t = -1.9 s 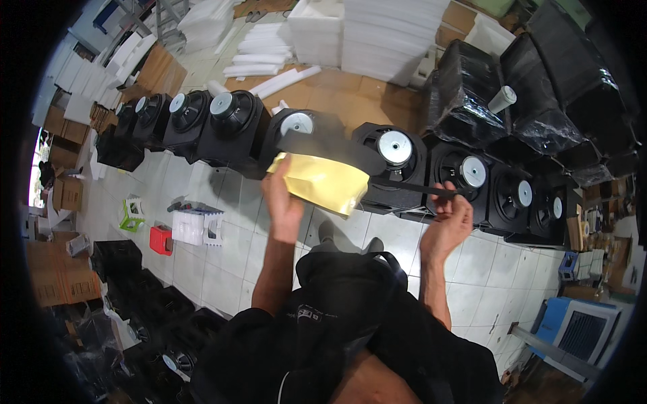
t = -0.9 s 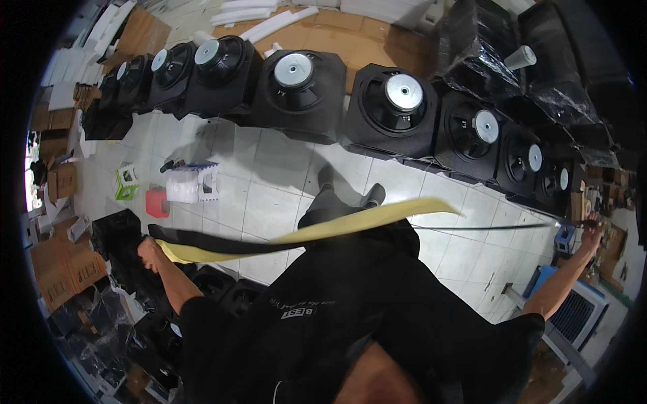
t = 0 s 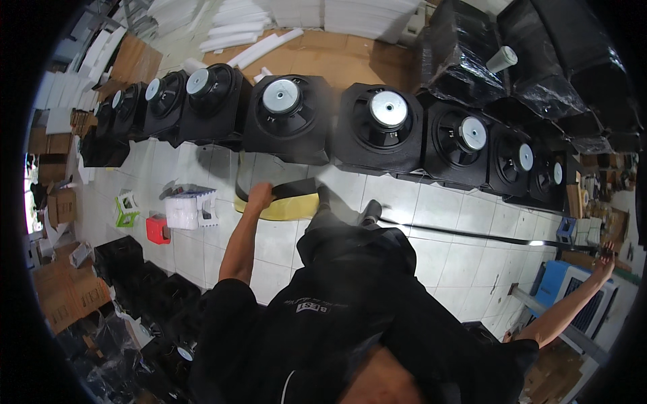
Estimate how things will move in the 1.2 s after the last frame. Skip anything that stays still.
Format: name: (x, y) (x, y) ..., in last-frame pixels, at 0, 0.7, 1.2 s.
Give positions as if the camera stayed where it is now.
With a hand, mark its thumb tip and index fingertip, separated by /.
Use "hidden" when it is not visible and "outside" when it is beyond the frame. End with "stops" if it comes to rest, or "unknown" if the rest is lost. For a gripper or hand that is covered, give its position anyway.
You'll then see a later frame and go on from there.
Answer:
black foam tape sheet with yellow backing: (265, 202) (210, 206) (210, 206)
thin black foam gasket strip: (485, 237) (466, 196) (414, 172)
left hand: (273, 197)/(270, 192) (361, 178)/(360, 166) (409, 168)/(407, 156)
right hand: (613, 249)/(613, 240) (485, 191)/(491, 190) (409, 175)/(424, 167)

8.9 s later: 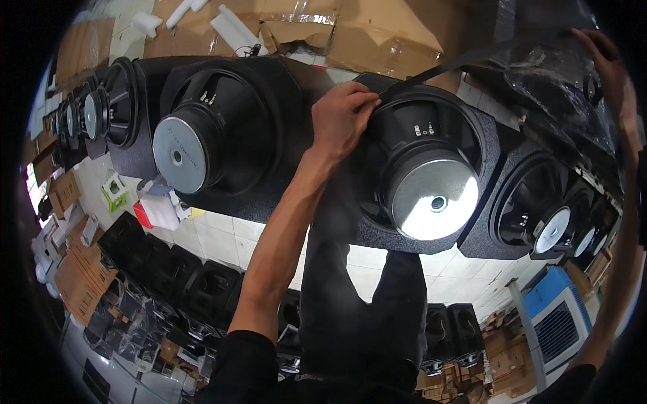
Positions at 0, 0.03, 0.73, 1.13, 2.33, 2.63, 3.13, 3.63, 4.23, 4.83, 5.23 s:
thin black foam gasket strip: (465, 59) (474, 62) (494, 94) (499, 117) (488, 154) (496, 172) (482, 177) (500, 189) (505, 195) (491, 198) (475, 205)
left hand: (374, 104)/(374, 97) (379, 102)/(378, 95) (424, 84)/(423, 79) (449, 92)/(449, 90) (462, 109)/(462, 103) (461, 106)/(466, 94) (497, 256)/(487, 247) (512, 275)/(518, 271) (518, 291)/(525, 286) (494, 279)/(499, 276) (469, 282)/(474, 275)
right hand: (577, 35)/(578, 32) (580, 42)/(580, 39) (565, 115)/(564, 113) (546, 142)/(547, 141) (509, 200)/(509, 204) (508, 237)/(511, 240) (485, 276)/(487, 274) (535, 187)/(539, 171) (483, 112)/(479, 109) (485, 138)/(484, 130) (481, 158)/(481, 152)

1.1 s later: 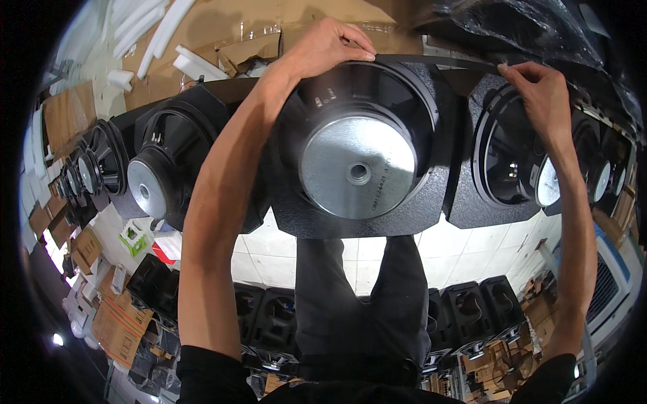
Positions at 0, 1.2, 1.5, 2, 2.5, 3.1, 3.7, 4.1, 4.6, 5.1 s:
thin black foam gasket strip: (435, 61) (441, 108) (454, 125) (447, 136) (470, 143) (475, 148) (464, 157) (451, 170) (433, 178) (422, 194)
left hand: (369, 58)/(371, 55) (393, 69)/(393, 64) (387, 66)/(389, 51) (492, 224)/(481, 216) (515, 243)/(523, 236) (527, 260)/(536, 252) (498, 251)/(506, 246) (470, 260)/(476, 251) (423, 262)/(433, 258) (396, 257)/(404, 256)
right hand: (503, 68)/(509, 69) (484, 153)/(489, 158) (497, 197)/(503, 201) (486, 250)/(489, 247) (498, 122)/(498, 101) (418, 64)/(415, 62) (434, 92)/(431, 84) (440, 115)/(439, 109) (438, 143)/(438, 140) (434, 168)/(436, 165)

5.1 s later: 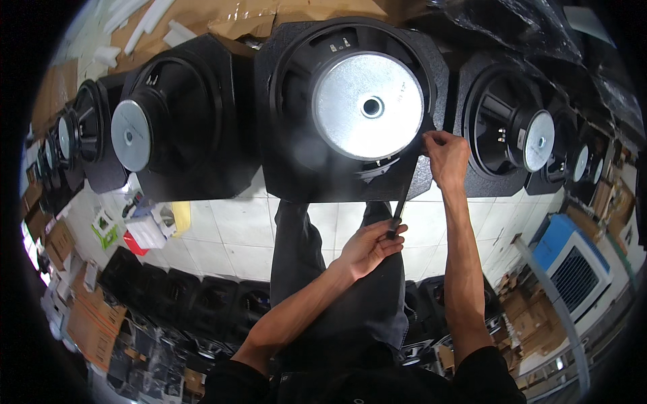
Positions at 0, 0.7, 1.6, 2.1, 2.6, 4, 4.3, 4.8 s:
thin black foam gasket strip: (416, 160) (390, 176) (362, 180) (358, 175) (357, 178) (358, 174) stops
left hand: (390, 223)/(397, 223) (353, 205)/(355, 203) (321, 190)/(326, 187) (302, 179)/(298, 180) (296, 166)/(292, 164) (285, 150)/(276, 143) (288, 153)/(281, 153) (288, 155)/(284, 153)
right hand: (427, 135)/(428, 134) (405, 162)/(406, 162) (360, 181)/(359, 181) (346, 181)/(346, 182) (327, 178)/(329, 179) (306, 162)/(312, 175) stops

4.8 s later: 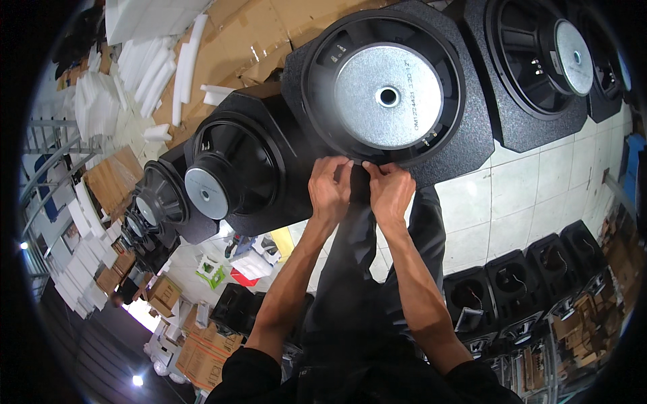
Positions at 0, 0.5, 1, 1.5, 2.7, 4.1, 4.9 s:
thin black foam gasket strip: (417, 160) (417, 160) (418, 159) (418, 158) (437, 154) hidden hidden
left hand: (349, 164)/(345, 163) (349, 160)/(344, 159) (348, 162)/(344, 163) (348, 163)/(345, 164) (361, 165)/(339, 160) (409, 265)/(407, 263) (371, 283)/(376, 280)
right hand: (368, 162)/(377, 171) (368, 163)/(378, 173) (369, 164)/(379, 174) (369, 163)/(378, 175) (430, 160)/(438, 169) (478, 70)/(472, 52) (328, 250)/(330, 239)

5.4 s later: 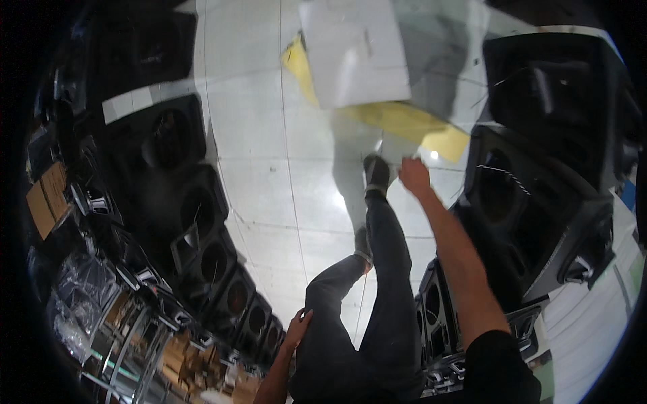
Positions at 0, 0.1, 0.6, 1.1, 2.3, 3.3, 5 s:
black foam tape sheet with yellow backing: (379, 115) (379, 115) (330, 160) (308, 317) outside outside outside
left hand: (313, 311)/(306, 310) (308, 324)/(300, 324) (299, 331)/(290, 332) (248, 260)/(229, 251) outside outside outside
right hand: (397, 172)/(404, 163) (383, 141)/(387, 126) (355, 176)/(354, 168) (283, 305)/(282, 299) (321, 378)/(329, 375) outside outside

